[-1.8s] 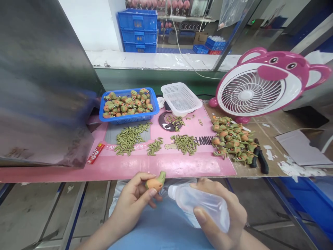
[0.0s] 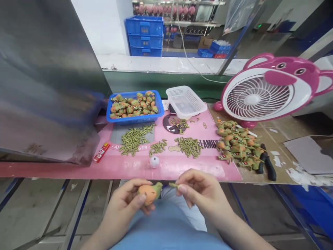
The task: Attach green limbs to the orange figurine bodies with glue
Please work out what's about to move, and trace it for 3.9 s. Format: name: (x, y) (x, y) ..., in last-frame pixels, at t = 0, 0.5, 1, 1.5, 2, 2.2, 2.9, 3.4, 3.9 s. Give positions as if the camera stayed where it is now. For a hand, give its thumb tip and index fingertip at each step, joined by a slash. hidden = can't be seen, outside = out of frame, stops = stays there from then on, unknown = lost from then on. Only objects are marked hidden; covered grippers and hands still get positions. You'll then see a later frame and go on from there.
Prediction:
orange and green figurine body: (149, 193) (156, 199) (157, 202) (152, 199) (138, 182) (142, 182) (150, 185) stops
clear plastic glue bottle: (155, 162) (155, 162) (155, 162) (155, 162) (158, 163) (171, 167) (200, 211) (191, 214) (188, 213)
small green limb: (173, 185) (166, 198) (165, 202) (161, 197) (145, 187) (139, 174) (149, 174) stops
left hand: (150, 192)/(150, 186) (162, 198)/(161, 194) (166, 199)/(163, 201) (157, 198)/(157, 194) (139, 189)/(137, 176) (137, 180)/(138, 177) (148, 178)/(146, 185) (147, 181)/(145, 185) (148, 181)/(146, 185)
right hand: (175, 184)/(175, 186) (167, 195)/(170, 198) (163, 200)/(170, 204) (165, 185)/(163, 179) (153, 167)/(155, 160) (167, 170)/(169, 163) (199, 224)/(194, 189) (192, 226)/(182, 193) (188, 220)/(179, 193)

